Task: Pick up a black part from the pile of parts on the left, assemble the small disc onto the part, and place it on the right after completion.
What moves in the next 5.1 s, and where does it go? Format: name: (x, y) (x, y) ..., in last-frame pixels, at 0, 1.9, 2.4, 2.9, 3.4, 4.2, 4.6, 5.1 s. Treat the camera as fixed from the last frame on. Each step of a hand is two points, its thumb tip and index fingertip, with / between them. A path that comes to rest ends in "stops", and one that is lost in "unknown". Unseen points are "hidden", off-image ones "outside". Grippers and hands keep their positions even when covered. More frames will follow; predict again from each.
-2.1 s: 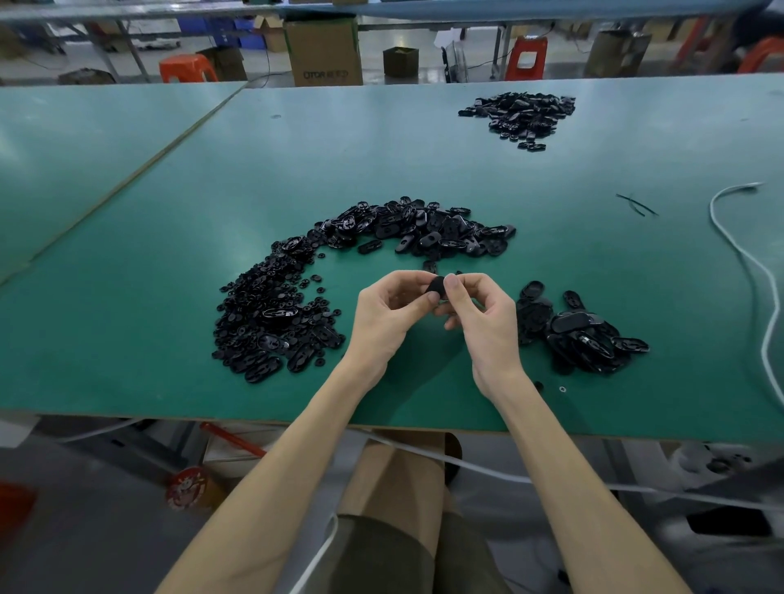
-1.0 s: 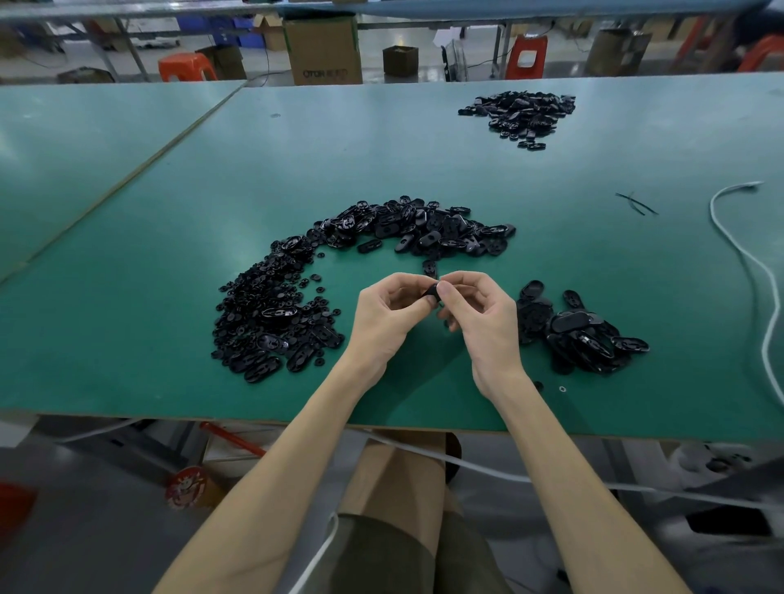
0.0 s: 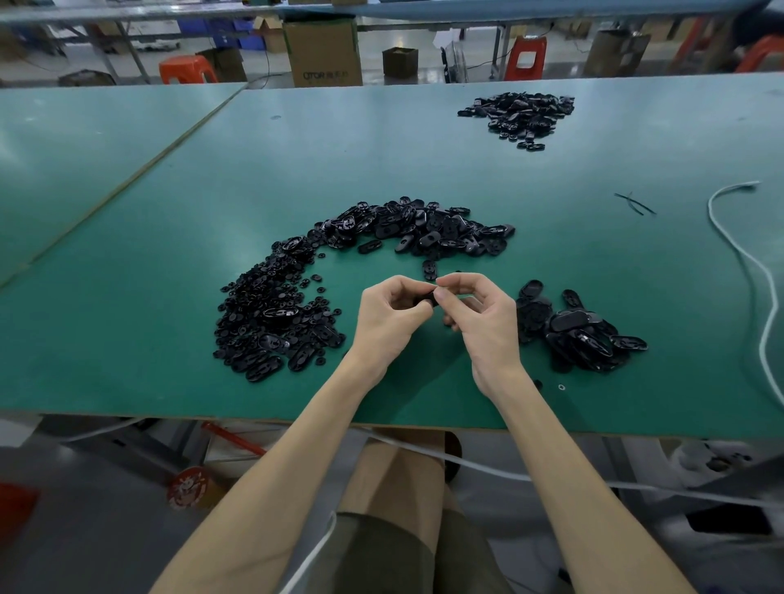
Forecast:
black oval plastic part: (429, 298) (474, 269) hidden hidden hidden hidden hidden hidden
black oval plastic part: (370, 246) (370, 246) (370, 246) (370, 246) (406, 282) (419, 300) (425, 303) (424, 295)
left hand: (427, 306)/(434, 294) (458, 277)/(465, 264) (538, 299)/(550, 296) (425, 257)/(433, 242) (394, 278)/(401, 269) (420, 302)/(428, 289) (337, 281)/(331, 282) (307, 289)/(314, 290)
right hand: (439, 293)/(442, 287) (460, 288)/(451, 282) unknown

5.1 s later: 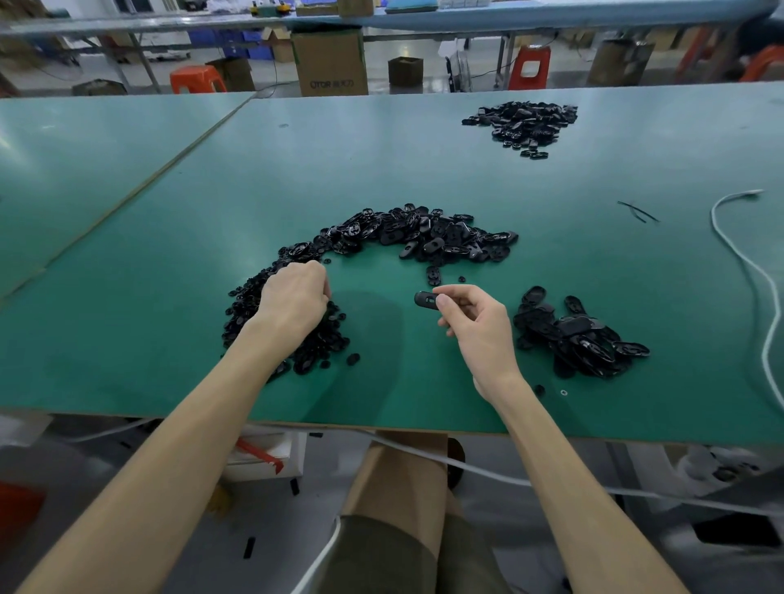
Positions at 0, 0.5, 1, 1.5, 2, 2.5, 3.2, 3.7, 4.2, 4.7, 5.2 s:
left hand: (312, 294)/(320, 294) (422, 292)/(421, 289) (416, 294)/(416, 289) (430, 299)/(430, 294) (431, 302)/(429, 293) (426, 303)/(427, 288) (423, 301)/(427, 288) (414, 296)/(426, 291) (431, 304)/(434, 295) (431, 309)/(432, 299) (427, 313)/(427, 302)

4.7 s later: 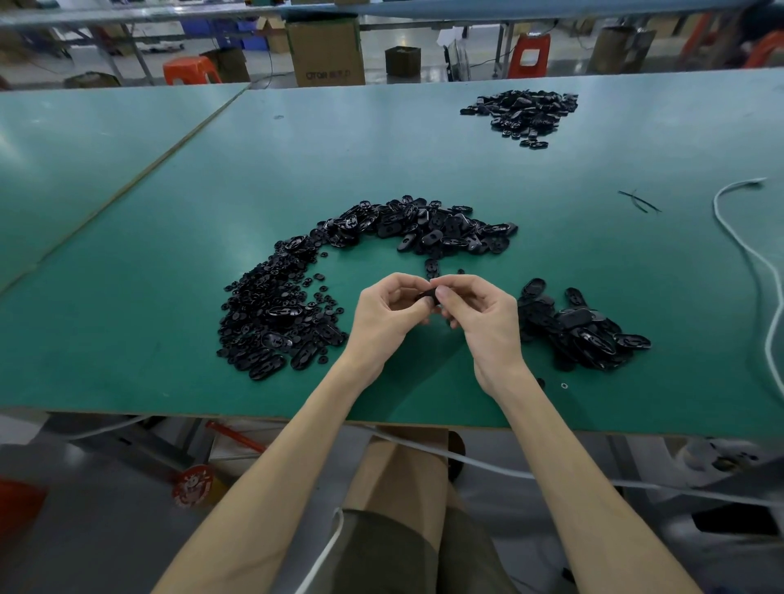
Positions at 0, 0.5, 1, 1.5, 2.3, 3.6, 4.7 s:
black oval plastic part: (430, 295) (425, 299) (432, 291) (451, 271) (563, 317) stops
left hand: (430, 303)/(430, 292) (426, 307)/(426, 295) (425, 299)/(425, 290) (446, 281)/(447, 271) (484, 275)/(503, 272) (406, 314)/(411, 295) (319, 280)/(316, 283)
right hand: (440, 296)/(435, 287) (439, 294)/(432, 290) (448, 287)/(440, 284) (447, 291)/(438, 289) (451, 306)/(440, 298) (421, 299)/(421, 295) (430, 301)/(428, 298)

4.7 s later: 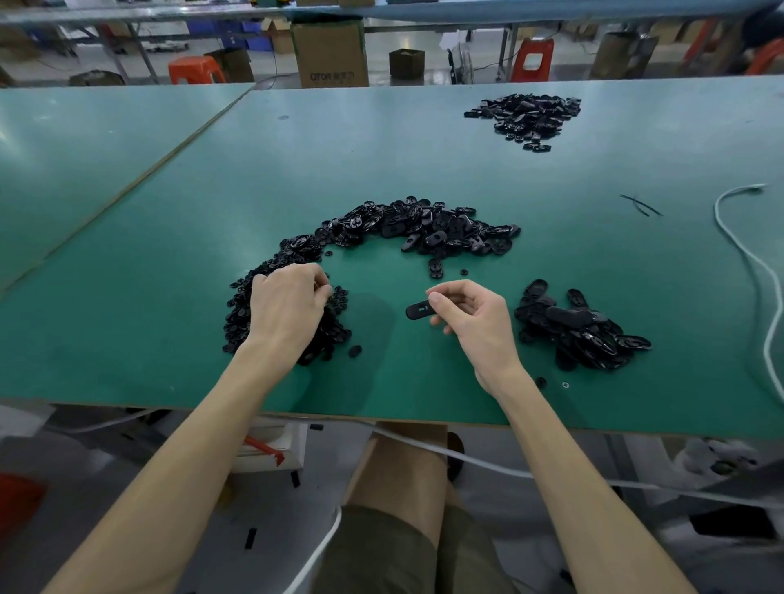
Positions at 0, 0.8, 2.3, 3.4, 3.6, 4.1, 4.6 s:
black oval plastic part: (421, 310) (431, 297) (430, 297) (408, 288) (415, 295) (424, 298) (420, 301)
left hand: (324, 277)/(321, 281) (420, 297)/(412, 294) (425, 301)/(426, 292) (418, 295)/(416, 284) (425, 302)/(424, 285) (425, 305)/(429, 290) (422, 307)/(426, 295)
right hand: (433, 299)/(432, 297) (445, 294)/(444, 287) (439, 296)/(436, 289) (426, 301)/(427, 301) (433, 292)/(433, 289) (436, 294)/(436, 296) (432, 297)/(434, 300)

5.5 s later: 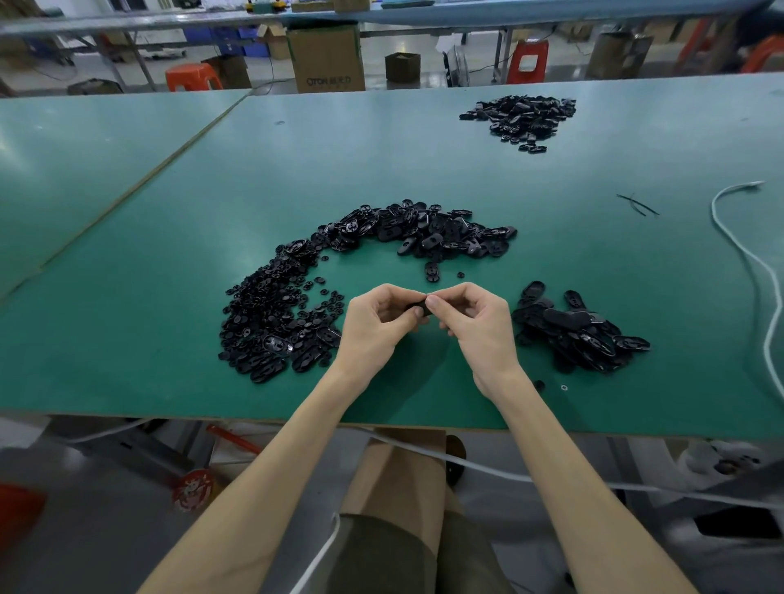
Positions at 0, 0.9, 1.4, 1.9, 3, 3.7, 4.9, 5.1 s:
black oval plastic part: (419, 306) (500, 275) (559, 318) (551, 321) stops
black oval plastic part: (431, 272) (431, 272) (431, 272) hidden (430, 284) (430, 291) stops
left hand: (419, 314)/(421, 303) (496, 277)/(505, 270) (543, 308)/(556, 305) (425, 268)/(444, 258) (421, 284)/(425, 285) (400, 287)/(406, 292) (367, 278)/(372, 292) (407, 278)/(413, 292)
right hand: (430, 302)/(431, 304) (445, 313)/(439, 319) unknown

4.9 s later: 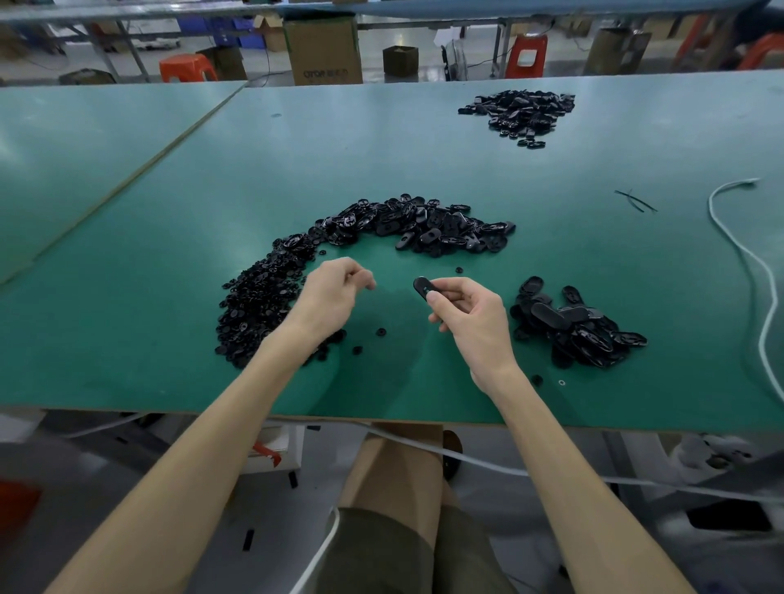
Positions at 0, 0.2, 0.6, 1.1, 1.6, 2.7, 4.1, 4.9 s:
left hand: (365, 272)/(369, 286) (405, 272)/(411, 286) (421, 286)/(423, 285) (423, 291)/(422, 282) (419, 289)/(417, 281) (416, 287)/(414, 282) (414, 281)/(409, 269) (430, 291)/(427, 278)

